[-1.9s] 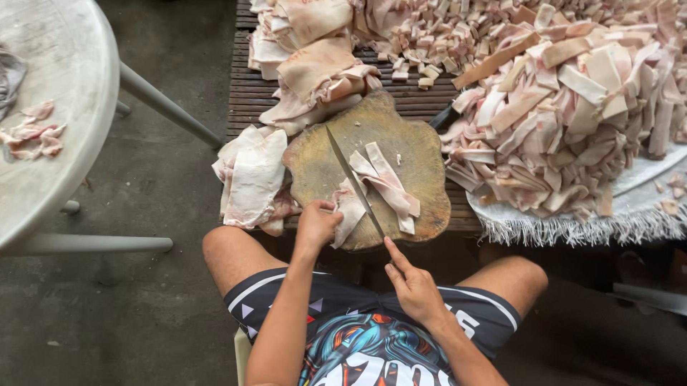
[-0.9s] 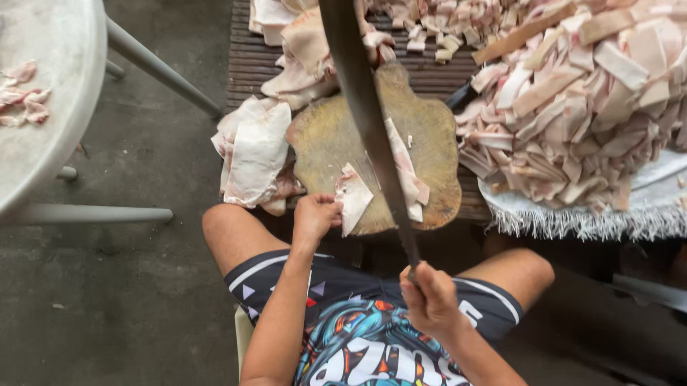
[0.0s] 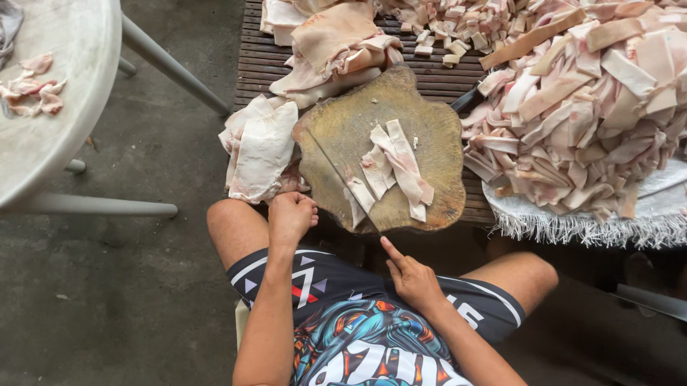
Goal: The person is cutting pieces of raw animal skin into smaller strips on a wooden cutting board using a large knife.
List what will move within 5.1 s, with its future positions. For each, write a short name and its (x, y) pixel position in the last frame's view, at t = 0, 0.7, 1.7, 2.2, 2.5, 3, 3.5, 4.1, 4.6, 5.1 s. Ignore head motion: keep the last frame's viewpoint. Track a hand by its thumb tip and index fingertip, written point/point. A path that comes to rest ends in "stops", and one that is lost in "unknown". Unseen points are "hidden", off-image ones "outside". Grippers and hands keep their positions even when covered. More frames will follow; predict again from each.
large knife: (349, 190) (489, 164) (499, 162) (443, 170) (446, 182) (441, 173) (452, 145) (449, 143) (448, 145) (451, 135)
wide skin sheet with red stamp: (333, 34) (333, 34) (333, 34) (333, 34) (349, 38) (352, 46) (368, 111) (329, 106) (352, 83) (338, 44)
narrow rectangular skin piece: hidden hidden hidden hidden hidden hidden (424, 66) (405, 67) (405, 67) (435, 96)
left hand: (309, 201)/(316, 207) (418, 183)/(372, 155) (429, 139)/(429, 120) (452, 108)/(458, 88) (357, 64)/(343, 43) (325, 59)/(335, 45) (359, 67)/(363, 70) (319, 68)/(325, 63) (327, 56)/(324, 45) (402, 149)/(406, 142)
right hand: (389, 267)/(387, 236) (469, 256)/(492, 227) (479, 245)/(504, 221) (437, 237)/(451, 216) (430, 238)/(445, 219) (432, 236)/(444, 217) (437, 213)/(455, 191) (438, 211)/(454, 187) (437, 211)/(452, 187) (439, 207)/(455, 181)

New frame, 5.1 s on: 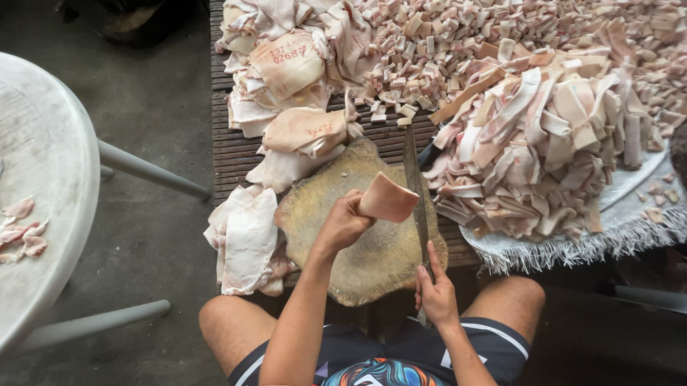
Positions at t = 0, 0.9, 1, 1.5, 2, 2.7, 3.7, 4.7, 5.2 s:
large knife: (418, 198) (380, 233) (386, 224) (385, 246) (365, 239) (361, 239) (336, 263) (419, 211) (426, 218)
narrow rectangular skin piece: (388, 199) (349, 267) (349, 266) (350, 271) (348, 263) (348, 266) (353, 267) (372, 252) (357, 249)
left hand: (373, 222)/(376, 214) (312, 269)/(312, 254) (309, 265)/(309, 251) (309, 267)/(305, 253) (309, 270)/(305, 259) (316, 269)/(311, 257) (320, 264)/(317, 259) (385, 231)/(334, 220) (360, 247)/(349, 236)
right hand: (419, 270)/(430, 242) (409, 310)/(410, 279) (417, 314)/(420, 280) (413, 314)/(414, 285) (397, 320)/(395, 291) (396, 325)/(397, 292) (381, 338)/(378, 309) (430, 318)/(442, 283) (447, 325)/(460, 290)

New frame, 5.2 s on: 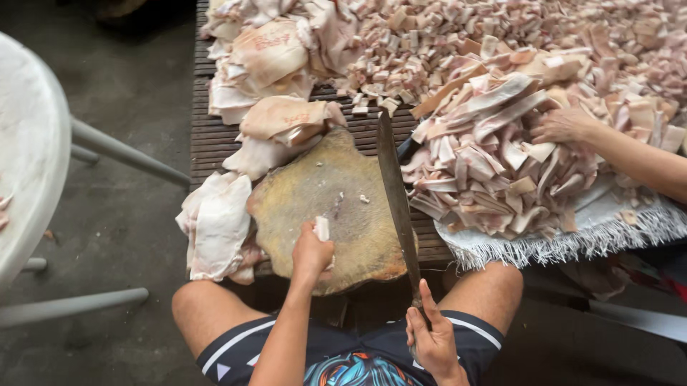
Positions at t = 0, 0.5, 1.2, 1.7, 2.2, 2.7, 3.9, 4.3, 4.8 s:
large knife: (399, 209) (431, 180) (385, 211) (381, 205) (380, 201) (376, 207) (389, 215) (389, 214) (393, 206)
wide skin sheet with red stamp: (283, 118) (283, 118) (294, 115) (288, 120) (269, 106) (278, 176) (333, 229) (343, 229) (343, 224)
left hand: (335, 236)/(325, 224) (348, 147)/(342, 134) (301, 111)/(304, 118) (330, 114)/(311, 112) (272, 111)/(271, 115) (304, 202)/(301, 206) (290, 265)/(306, 244) (335, 214)/(324, 190) (339, 181)/(339, 184)
right hand: (414, 315)/(428, 281) (432, 282)/(449, 255) (396, 279)/(404, 256) (393, 271)/(400, 246) (391, 267)/(399, 241) (386, 276)/(395, 248) (404, 282)/(409, 256) (403, 279)/(408, 254) (407, 269)/(411, 246)

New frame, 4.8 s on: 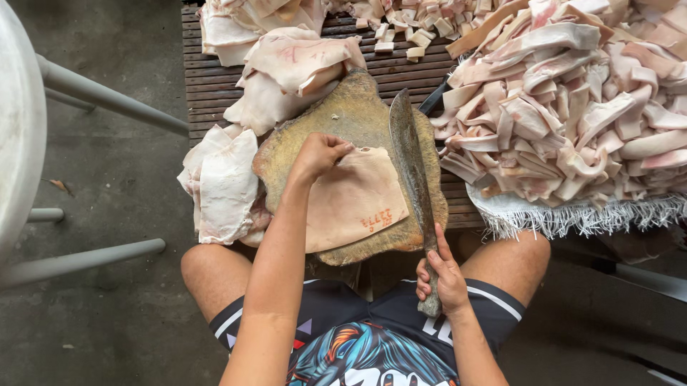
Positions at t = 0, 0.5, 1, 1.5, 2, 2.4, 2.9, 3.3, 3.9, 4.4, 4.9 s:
large knife: (413, 177) (408, 179) (409, 192) (411, 184) (347, 211) (456, 158) (344, 201) (341, 194) (346, 178) stops
black-handled honing steel: (435, 100) (435, 100) (435, 100) (435, 100) (435, 100) (435, 100) (435, 100) (435, 100) (435, 100) (434, 98) (435, 141)
wide skin sheet with red stamp: (354, 199) (347, 206) (359, 210) (351, 218) (322, 220) (322, 223) (321, 222) (323, 219) (322, 198) stops
left hand: (348, 148)/(348, 152) (276, 245)/(305, 220) (318, 253)/(352, 230) (298, 218)/(301, 202) (275, 217)/(276, 204) (273, 219)/(274, 205) (272, 217)/(271, 203) (281, 209)/(274, 193) (415, 123)/(407, 116) (421, 106)/(408, 103) (445, 164)/(414, 143)
right hand: (431, 254)/(435, 225) (427, 259)/(432, 228) (429, 270)/(435, 236) (423, 280)/(432, 245) (377, 299)/(377, 266) (416, 346)/(423, 345) (380, 282)/(377, 252) (386, 257)/(389, 236) (438, 148)/(437, 143) (424, 97)/(413, 109) (440, 142)/(421, 150)

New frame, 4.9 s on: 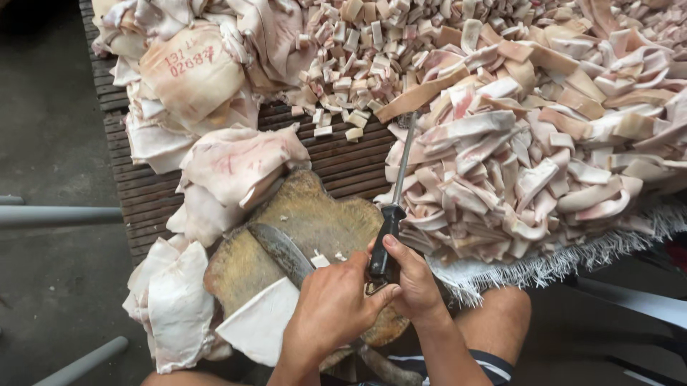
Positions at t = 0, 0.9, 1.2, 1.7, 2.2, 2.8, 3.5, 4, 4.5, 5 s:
large knife: (297, 268) (297, 268) (297, 268) (329, 292) (311, 327) (324, 336) (296, 324) (318, 338) (286, 342) (330, 303)
black-handled honing steel: (391, 223) (588, 141) stops
wide skin sheet with red stamp: (268, 322) (268, 322) (268, 322) (282, 344) (297, 349) (298, 350) (295, 336) (307, 334) (302, 328) (316, 313)
left hand: (399, 289)/(365, 259) (465, 283)/(470, 262) (299, 320)/(279, 303) (239, 337)/(225, 331) (242, 357)/(241, 350) (233, 355)/(229, 345) (244, 343)/(240, 334) (250, 337)/(246, 329) (252, 340)/(247, 332) (263, 336)/(261, 325)
right hand: (393, 240)/(376, 248) (468, 254)/(462, 231) (373, 367)/(383, 327) outside/(379, 352) outside outside outside outside outside outside/(379, 380)

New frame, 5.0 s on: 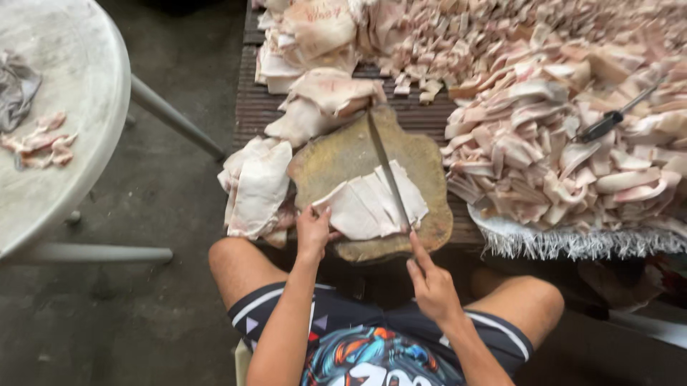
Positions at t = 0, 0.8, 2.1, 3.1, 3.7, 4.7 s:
large knife: (391, 180) (398, 151) (473, 184) (552, 160) (415, 189) (447, 166)
wide skin sheet with red stamp: (370, 204) (358, 198) (402, 194) (470, 144) hidden hidden
pinkish folded skin sheet: (334, 91) (334, 91) (334, 91) (334, 91) (359, 82) (372, 67)
left hand: (327, 210)/(326, 206) (301, 210)/(300, 208) (424, 196)/(387, 163) (473, 131)/(443, 98) (362, 96)/(347, 82) (360, 61)/(369, 59)
right hand: (411, 269)/(415, 237) (409, 285)/(421, 254) (454, 272)/(475, 246) (485, 267)/(511, 250) (426, 262)/(436, 238) (441, 242)/(456, 221)

